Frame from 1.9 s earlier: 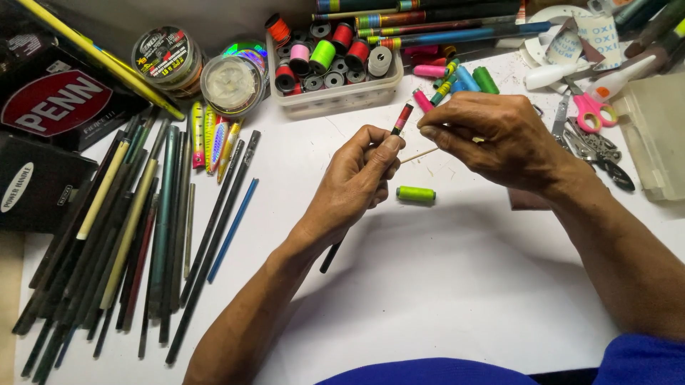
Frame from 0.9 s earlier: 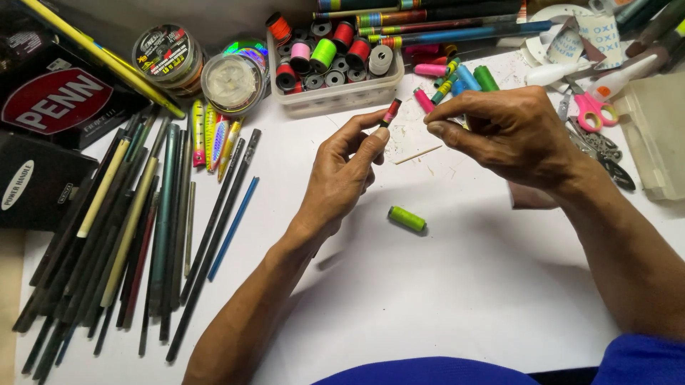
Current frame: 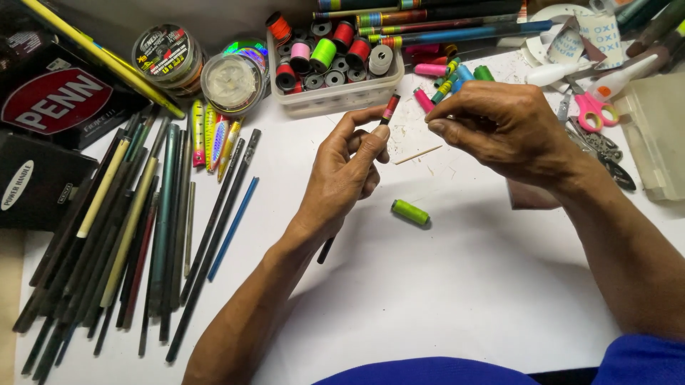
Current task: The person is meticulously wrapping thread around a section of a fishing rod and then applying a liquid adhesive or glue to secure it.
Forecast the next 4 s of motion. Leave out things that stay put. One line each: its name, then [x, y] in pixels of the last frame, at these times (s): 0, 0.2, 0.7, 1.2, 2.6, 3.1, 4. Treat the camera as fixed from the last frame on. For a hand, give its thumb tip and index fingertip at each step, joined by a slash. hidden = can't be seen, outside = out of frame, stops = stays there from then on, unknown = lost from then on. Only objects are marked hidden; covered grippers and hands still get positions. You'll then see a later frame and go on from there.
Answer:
black fishing rod section with colored thread bands: [359, 179] [362, 179] [365, 178] [367, 179] [373, 184] stops
left hand: [384, 129]/[389, 112] [384, 127]/[385, 138] [394, 136]/[388, 141] [394, 134]/[396, 146] [401, 142]/[400, 155] [397, 137]/[409, 150] [398, 137]/[412, 151]

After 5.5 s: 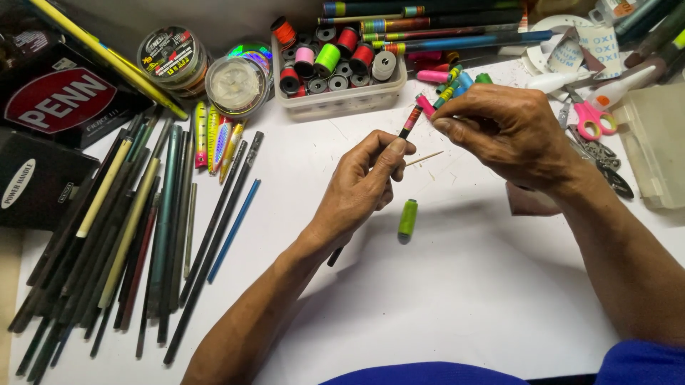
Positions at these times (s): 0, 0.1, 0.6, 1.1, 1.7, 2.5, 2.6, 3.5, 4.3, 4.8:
lime green thread spool: [408, 218] [408, 218] [408, 218] [408, 218] [387, 211] hidden hidden hidden hidden hidden
left hand: [401, 142]/[411, 158] [405, 145]/[402, 152] [398, 139]/[411, 153] [406, 148]/[399, 156] [397, 139]/[412, 159] [402, 145]/[393, 148] [403, 146]/[392, 148] [400, 142]/[397, 153] [397, 139]/[411, 152] [402, 144]/[404, 153]

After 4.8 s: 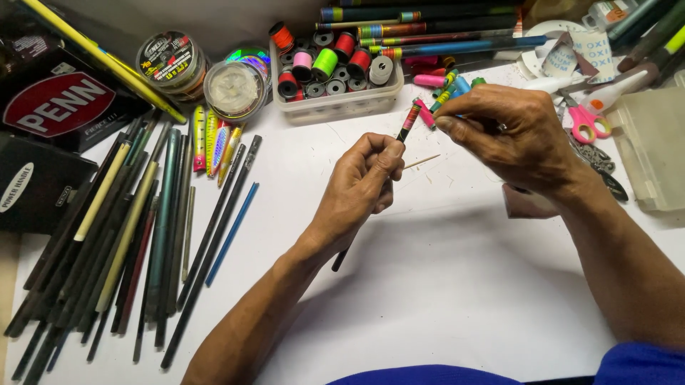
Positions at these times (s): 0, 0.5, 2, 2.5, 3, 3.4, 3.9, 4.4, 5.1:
lime green thread spool: hidden hidden [363, 224] [363, 224] [363, 224] [363, 224] [363, 224] [363, 224] [363, 253]
left hand: [399, 148]/[400, 157] [397, 145]/[393, 153] [400, 144]/[394, 154] [404, 147]/[391, 149] [398, 143]/[400, 153] [401, 144]/[394, 161] [398, 145]/[414, 158] [395, 142]/[413, 159] [398, 141]/[405, 155]

